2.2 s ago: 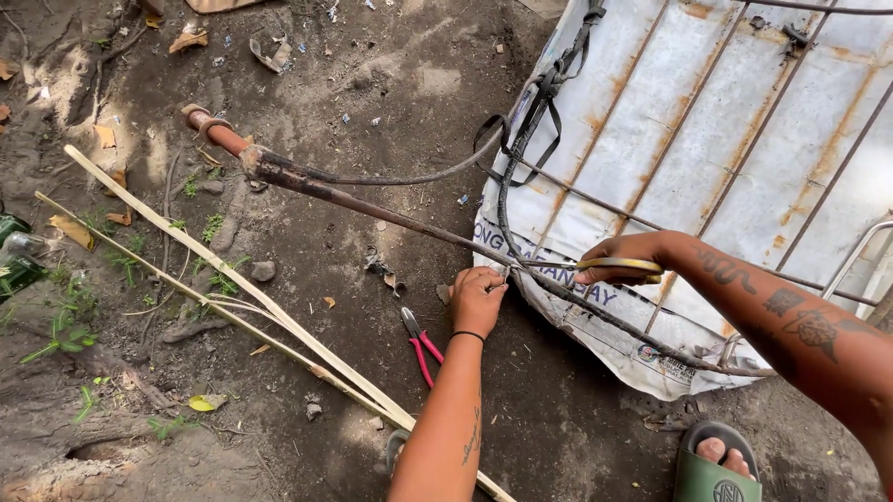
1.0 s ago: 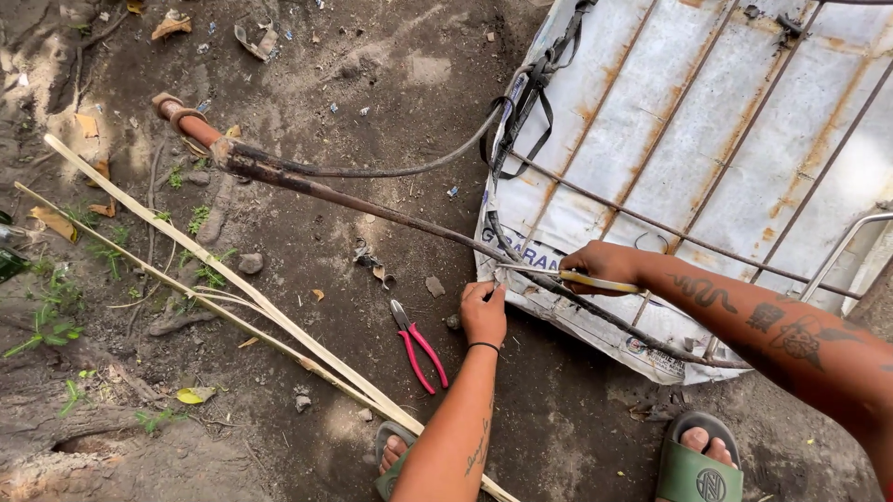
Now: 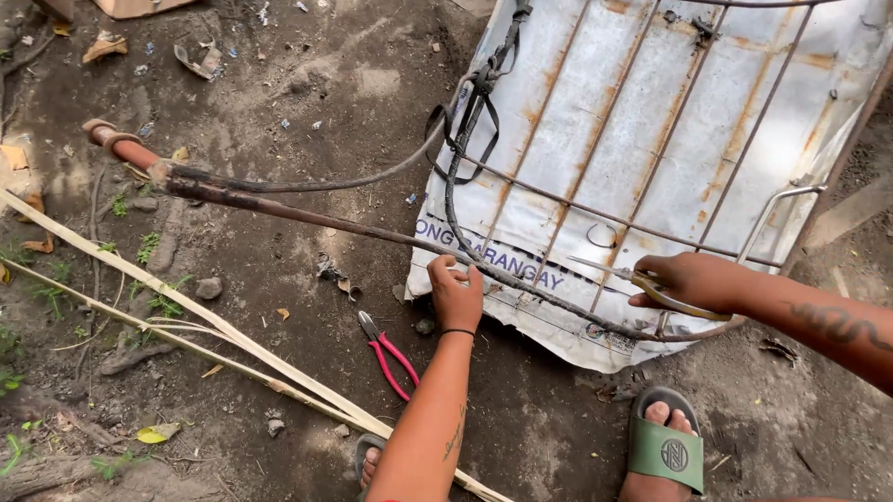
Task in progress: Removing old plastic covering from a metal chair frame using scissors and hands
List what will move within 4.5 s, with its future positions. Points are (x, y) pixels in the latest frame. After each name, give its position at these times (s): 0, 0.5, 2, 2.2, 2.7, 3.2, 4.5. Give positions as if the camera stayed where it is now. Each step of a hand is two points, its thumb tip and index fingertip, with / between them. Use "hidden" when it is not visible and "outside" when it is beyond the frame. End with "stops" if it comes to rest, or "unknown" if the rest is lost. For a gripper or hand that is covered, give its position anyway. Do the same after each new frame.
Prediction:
yellow-handled scissors: (642, 282) (597, 307) (589, 313) (584, 309) (579, 307) (583, 311) (579, 305)
white printed plastic covering: (635, 160) (617, 184) stops
left hand: (471, 269)/(456, 262) (409, 229)/(421, 232) (409, 228)/(421, 236) (408, 228)/(421, 235) (408, 227)/(421, 235) (410, 222)/(421, 229) (227, 117)/(288, 158)
right hand: (630, 304)/(644, 287) (595, 331)/(601, 292) (583, 346)/(603, 300) (579, 336)/(598, 301) (579, 329)/(596, 299) (579, 333)/(589, 296) (584, 321)/(586, 294)

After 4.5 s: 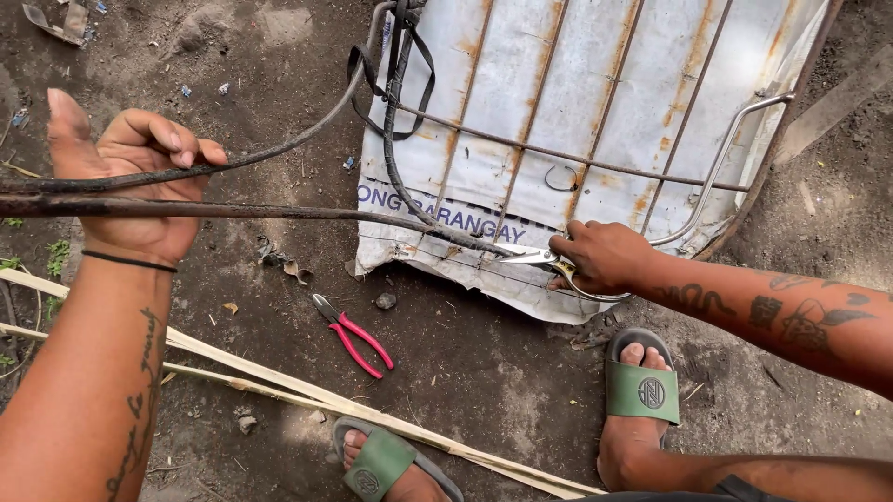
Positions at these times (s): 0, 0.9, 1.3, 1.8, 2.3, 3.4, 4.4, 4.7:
yellow-handled scissors: (555, 261) (539, 257) (553, 256) (547, 261) (543, 257) (553, 251) (752, 107) (772, 118)
left hand: (55, 104)/(168, 146) (96, 128)/(180, 161) (100, 128)/(178, 163) (104, 128)/(177, 163) (103, 127)/(176, 163) (109, 133)/(176, 149) (360, 327)/(322, 347) (350, 332)/(337, 348)
right hand: (562, 278)/(561, 248) (548, 273)/(549, 242) (550, 284)/(564, 236) (542, 279)/(557, 249) (557, 270)/(551, 248) (519, 258)/(549, 259) (732, 138)/(760, 92) (748, 151)/(780, 106)

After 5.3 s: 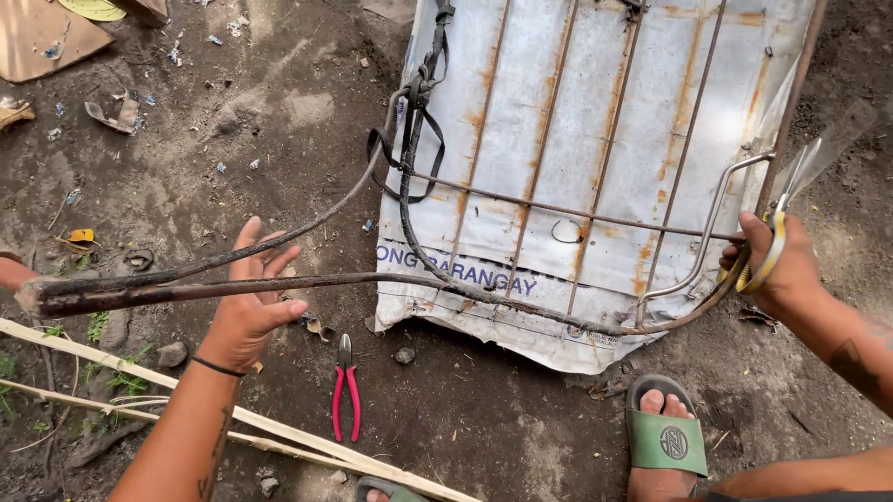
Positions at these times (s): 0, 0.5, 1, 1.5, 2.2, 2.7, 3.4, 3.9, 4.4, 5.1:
yellow-handled scissors: (777, 216) (676, 235) outside hidden hidden hidden outside outside outside outside
rusty metal chair frame: (558, 188) (510, 171) (549, 23) (402, 148) (406, 246) (644, 114) (786, 88) (721, 114) (717, 107) (832, 204)
white printed plastic covering: (579, 167) (531, 148) outside outside outside (581, 98) outside (697, 61) (684, 56) (776, 163)
left hand: (303, 304)/(259, 221) outside/(25, 147) unknown
right hand: (745, 210)/(761, 222) (647, 229)/(667, 233) outside unknown

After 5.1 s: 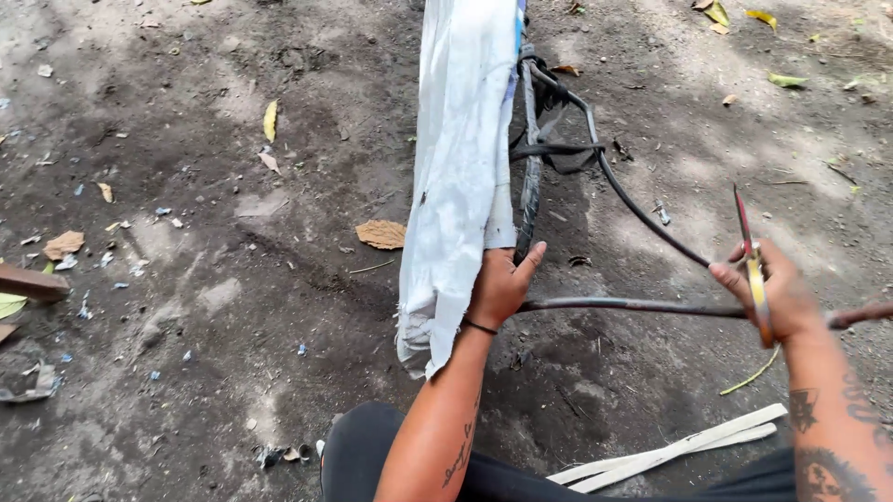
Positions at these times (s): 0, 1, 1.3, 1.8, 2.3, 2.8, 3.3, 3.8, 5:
yellow-handled scissors: (754, 268) (622, 286) (644, 281) (609, 288) (636, 287) (607, 274) (583, 241) (620, 220) (577, 224)
rusty metal chair frame: (530, 188) (544, 249) (526, 231) (526, 231) (526, 231) (526, 231) (526, 231) (533, 233) (539, 231)
white printed plastic covering: (458, 174) (512, 177) (439, 93) (507, 161) stops
black rubber strap: (555, 149) (555, 149) (555, 149) (555, 149) (609, 213) (587, 217) (563, 249) (590, 254) (559, 259)
left hand: (542, 245)/(513, 254) (510, 247)/(505, 238) (385, 90)/(354, 94) (549, 232)/(503, 215) (558, 213)/(569, 211) (504, 236)/(525, 261) (525, 294)/(515, 323) (548, 302)/(544, 294) (537, 288)/(536, 289)
right hand: (709, 271)/(729, 266) (604, 286)/(610, 281) (626, 275)/(623, 282) (604, 274)/(591, 291) (633, 268)/(613, 283) (601, 263)/(584, 281) (579, 220)/(561, 250) (618, 202)/(600, 234) (566, 211)/(559, 227)

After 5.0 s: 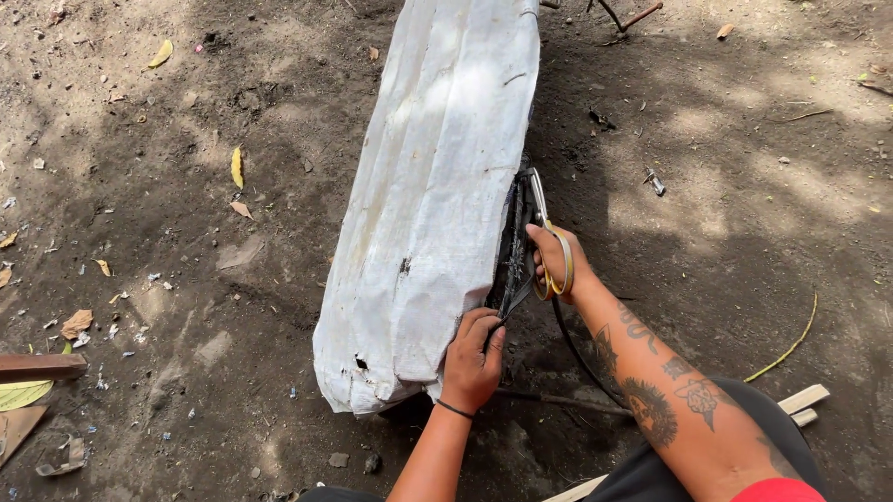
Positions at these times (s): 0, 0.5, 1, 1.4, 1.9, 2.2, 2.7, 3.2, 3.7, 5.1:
yellow-handled scissors: (547, 234) (548, 214) (545, 202) (576, 187) (595, 217) (875, 203) (704, 236) (579, 270) (572, 255) (553, 245)
rusty metal chair frame: (513, 244) (518, 240) (517, 241) (516, 239) (515, 245) (513, 244) (513, 247) (511, 226) stops
black rubber strap: (522, 286) (517, 285) (514, 282) (516, 280) (526, 272) (686, 212) (546, 341) stops
left hand: (498, 324)/(500, 324) (501, 325)/(502, 328) (500, 326)/(502, 330) (494, 324)/(499, 332) (477, 332)/(479, 307) (489, 324)/(484, 300) (520, 325)/(493, 293) (535, 273)/(518, 225) (515, 266)/(505, 226) (517, 265)/(511, 233)
right hand: (532, 222)/(530, 239) (539, 196)/(529, 222) (539, 184)/(529, 210) (563, 173)/(552, 198) (573, 218)/(579, 216) outside (692, 251)/(685, 247) (561, 266)/(564, 282) (554, 255)/(555, 267) (550, 229)/(532, 252)

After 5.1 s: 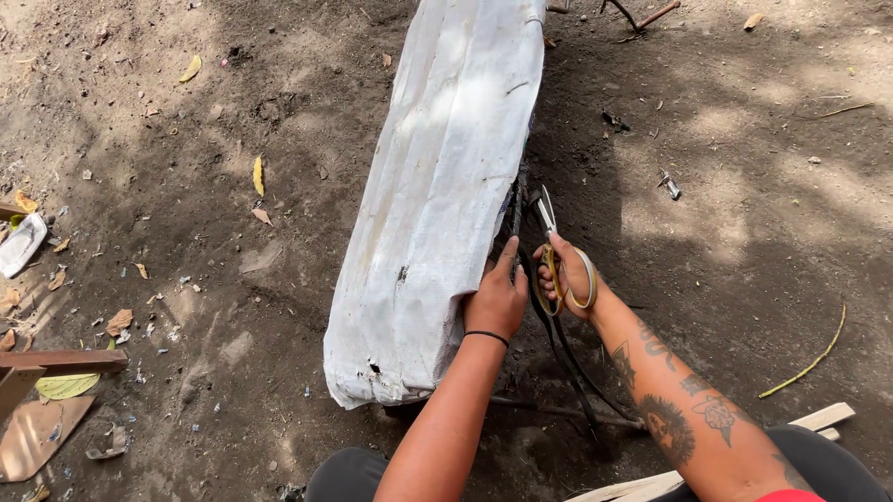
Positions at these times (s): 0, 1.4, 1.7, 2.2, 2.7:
right hand: (550, 232)/(534, 255) (547, 243)/(561, 262) (539, 233)/(546, 254) (539, 231)/(535, 253) (530, 233)/(528, 256)

